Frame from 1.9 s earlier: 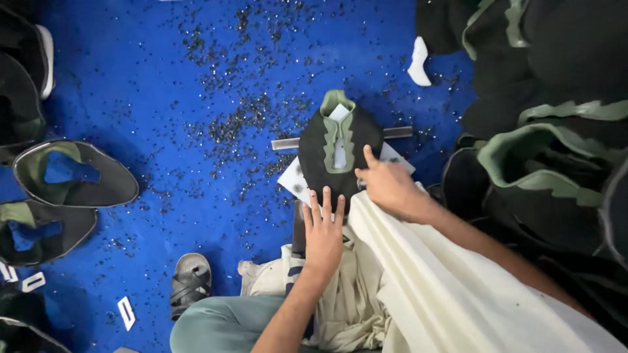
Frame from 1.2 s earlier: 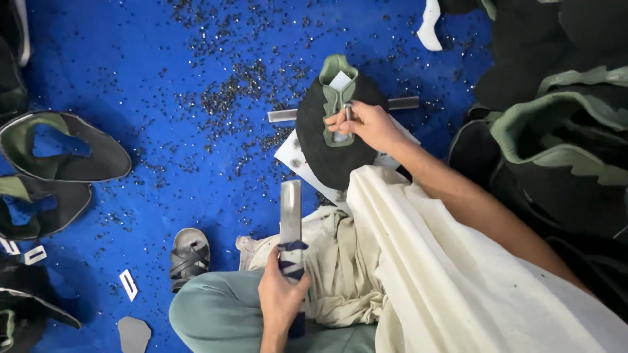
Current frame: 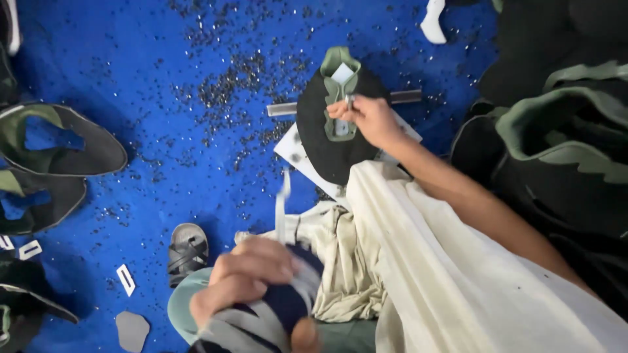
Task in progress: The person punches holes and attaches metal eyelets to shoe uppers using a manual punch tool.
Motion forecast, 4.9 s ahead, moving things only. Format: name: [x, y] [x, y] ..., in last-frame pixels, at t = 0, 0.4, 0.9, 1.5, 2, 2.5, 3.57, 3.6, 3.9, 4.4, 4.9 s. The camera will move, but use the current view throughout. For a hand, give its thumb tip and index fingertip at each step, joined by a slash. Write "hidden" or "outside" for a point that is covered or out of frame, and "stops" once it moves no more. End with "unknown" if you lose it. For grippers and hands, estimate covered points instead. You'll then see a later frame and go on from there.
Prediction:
flat metal striking bar with cloth-wrapped handle: [260, 314] [309, 190] [330, 177] [333, 157] [282, 258] [290, 213] [259, 304] [267, 283] [296, 193] [318, 176] [288, 268]
small metal hole punch: [349, 102] [361, 89] hidden hidden [356, 72] [334, 109] [329, 103] [329, 108] [341, 84] [335, 91] [340, 87]
left hand: [317, 316]/[254, 289] [332, 212]/[314, 207] [342, 203]/[323, 186] [340, 185]/[322, 177] [335, 178]/[302, 169] [315, 229]/[297, 230] [323, 244]/[290, 232] [324, 235]/[292, 221] [320, 216]/[301, 208] [328, 198]/[308, 188] [326, 199]/[295, 191]
right hand: [345, 110]/[338, 110] [355, 85]/[352, 97] [352, 112]/[338, 103] [346, 99]/[339, 93] [349, 77]/[346, 78] [330, 108]/[323, 110] [326, 110]/[320, 110] [326, 112]/[318, 111] [337, 80]/[335, 87] [341, 103]/[325, 95] [333, 91]/[328, 86]

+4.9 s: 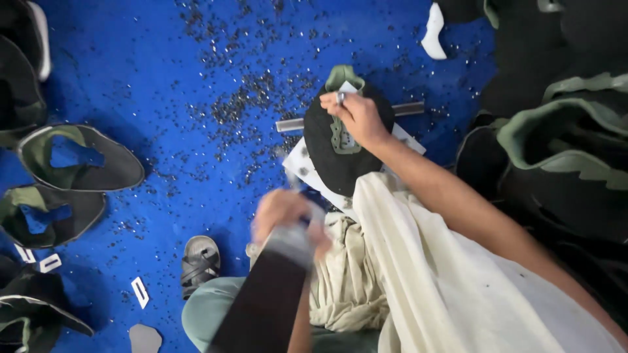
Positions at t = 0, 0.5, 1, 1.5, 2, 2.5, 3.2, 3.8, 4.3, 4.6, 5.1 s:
flat metal striking bar with cloth-wrapped handle: [280, 265] [243, 300] [300, 260] stops
small metal hole punch: [339, 98] [345, 68] [406, 65] [544, 2] [466, 117] [375, 129] [355, 44] [371, 106] [382, 150] [374, 153] [424, 114]
black shoe upper with green trim: [344, 135] [344, 135] [344, 135] outside hidden hidden hidden hidden hidden hidden hidden
black shoe upper with green trim: hidden hidden hidden hidden [573, 8] [320, 130] [326, 175] [333, 64] [340, 128] [349, 125] [353, 123]
black shoe upper with green trim: hidden hidden hidden hidden hidden [371, 42] [374, 33] outside stops
white square punching board: [353, 159] [353, 159] [353, 159] [353, 159] [353, 159] [353, 159] [353, 159] [353, 159] [353, 159] [353, 159] [366, 152]
left hand: [326, 206]/[296, 198] [312, 263]/[277, 247] [303, 271]/[274, 255] [226, 106]/[206, 99] [333, 194]/[289, 165] [288, 138]/[283, 122] [296, 209]/[293, 187] [304, 87]/[310, 45] [341, 197]/[354, 157] [358, 205]/[355, 176] [332, 152]/[305, 130]
right hand: [333, 103]/[328, 98] [337, 75]/[335, 77] [415, 56]/[400, 60] [540, 9]/outside [435, 108]/[466, 85] [361, 163]/[344, 112] [336, 70]/[345, 32] [370, 75]/[365, 40] [386, 152]/[364, 129] [386, 157]/[371, 132] [427, 120]/[419, 106]

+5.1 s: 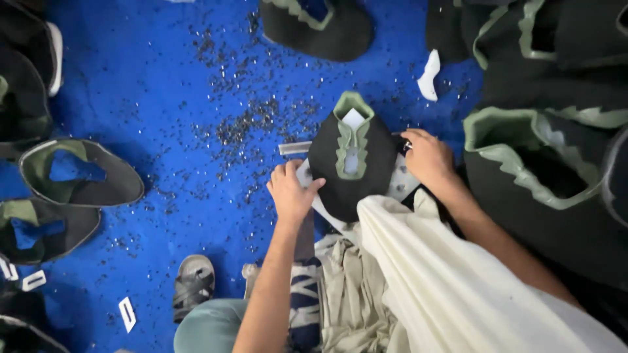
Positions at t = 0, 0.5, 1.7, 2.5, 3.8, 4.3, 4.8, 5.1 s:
flat metal striking bar with cloth-wrapped handle: [305, 284] [305, 284] [322, 221] [313, 212] [318, 211] [276, 295] [289, 229] [206, 304]
small metal hole punch: [406, 146] [388, 134] [349, 153] [352, 136] [356, 116] [344, 113] [340, 123] [325, 142]
left hand: [321, 181]/[295, 159] [305, 207]/[276, 184] [334, 247]/[313, 231] [332, 245]/[310, 230] [332, 243]/[312, 231] [314, 274]/[267, 272] [315, 255]/[294, 251] [310, 305]/[267, 286]
right hand: [409, 152]/[402, 138] [379, 137]/[371, 131] [343, 160]/[337, 156] [348, 139]/[342, 142] [352, 109]/[348, 118] [336, 117]/[336, 117] [333, 125]/[327, 123] [320, 149]/[317, 150]

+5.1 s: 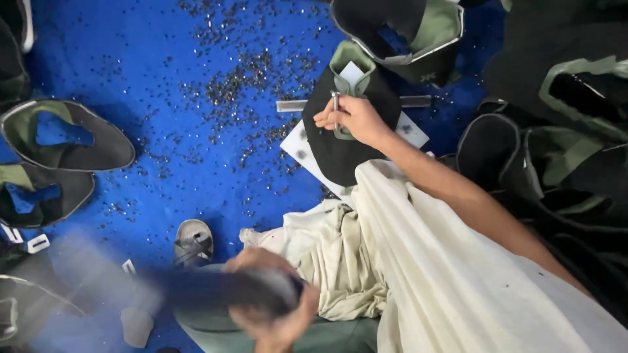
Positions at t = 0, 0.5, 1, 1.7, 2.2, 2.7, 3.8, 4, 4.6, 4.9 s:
flat metal striking bar with cloth-wrapped handle: [201, 289] [303, 205] [319, 183] [307, 183] [321, 166] [277, 259] [305, 257] stops
small metal hole punch: [336, 108] [344, 100] [348, 90] [354, 76] [343, 91] [342, 80] [441, 61] [437, 72] [371, 109] [388, 106]
black shoe upper with green trim: [397, 34] [397, 34] [397, 34] [397, 34] [397, 34] [397, 34] [402, 44] [377, 61] [298, 129] [355, 33]
left hand: [315, 284]/[270, 264] [326, 234]/[305, 230] [331, 207]/[312, 200] [327, 206]/[308, 201] [331, 196]/[313, 185] [334, 238]/[293, 223] [366, 165]/[353, 148] [428, 285]/[409, 246] [287, 157]/[286, 154] [304, 49]/[304, 25]
right hand: [330, 116]/[327, 117] [341, 96]/[336, 99] [339, 122]/[329, 115] [349, 71]/[346, 76] [340, 98]/[332, 93] [338, 86]/[330, 78] [420, 65]/[426, 51] [415, 83]/[418, 69] [358, 134]/[370, 102] [398, 20]/outside

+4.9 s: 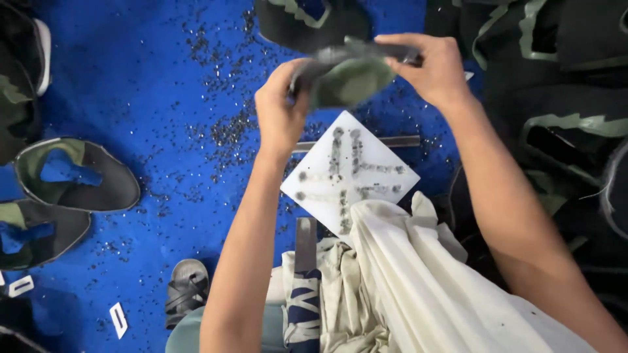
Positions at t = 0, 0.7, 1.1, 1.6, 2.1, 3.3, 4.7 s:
flat metal striking bar with cloth-wrapped handle: [304, 284] [304, 284] [304, 284] [304, 284] [310, 244] [262, 304] [259, 256]
small metal hole punch: [379, 137] [408, 132] [422, 102] [378, 171] [361, 131] [345, 150] hidden
black shoe upper with green trim: [348, 74] [344, 109] [353, 99] [345, 144] [337, 144] stops
left hand: [303, 86]/[304, 65] [332, 149]/[343, 117] [331, 139]/[343, 106] [332, 208]/[346, 177] [335, 261]/[312, 227] [279, 329]/[244, 301] [305, 321]/[318, 299]
right hand: [386, 63]/[381, 39] [412, 137]/[412, 141] [414, 112]/[406, 106] [390, 170]/[369, 151] [355, 138]/[347, 134] [340, 158]/[334, 155] [379, 288]/[376, 291]

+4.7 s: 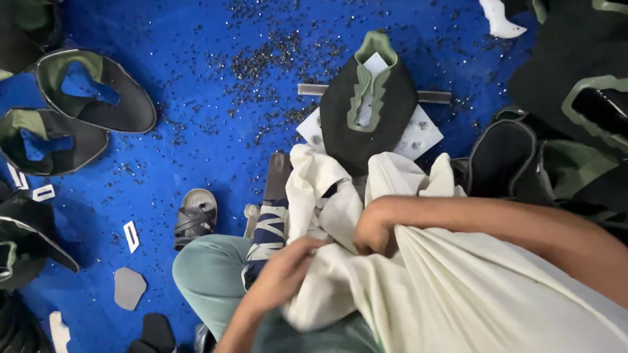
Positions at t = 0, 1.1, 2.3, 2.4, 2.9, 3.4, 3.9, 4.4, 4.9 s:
flat metal striking bar with cloth-wrapped handle: [270, 221] [270, 221] [270, 221] [270, 221] [281, 204] [288, 211] [307, 243] [230, 225] [306, 139]
small metal hole punch: hidden [342, 162] [350, 153] [351, 155] [391, 98] [374, 98] [368, 126] [383, 89] [384, 76]
left hand: [308, 281]/[322, 263] [393, 283]/[392, 269] [409, 284]/[402, 245] [408, 284]/[392, 262] [296, 222]/[267, 198] [306, 239]/[284, 211] [354, 205]/[333, 187] [339, 233]/[309, 220] [338, 195]/[310, 181]
right hand: [384, 260]/[380, 263] [341, 170]/[331, 175] [347, 164]/[343, 170] [348, 166]/[343, 171] [379, 107]/[372, 109] [367, 108]/[364, 108] [364, 127]/[354, 117] [376, 98]/[371, 101] [378, 75]/[374, 80]

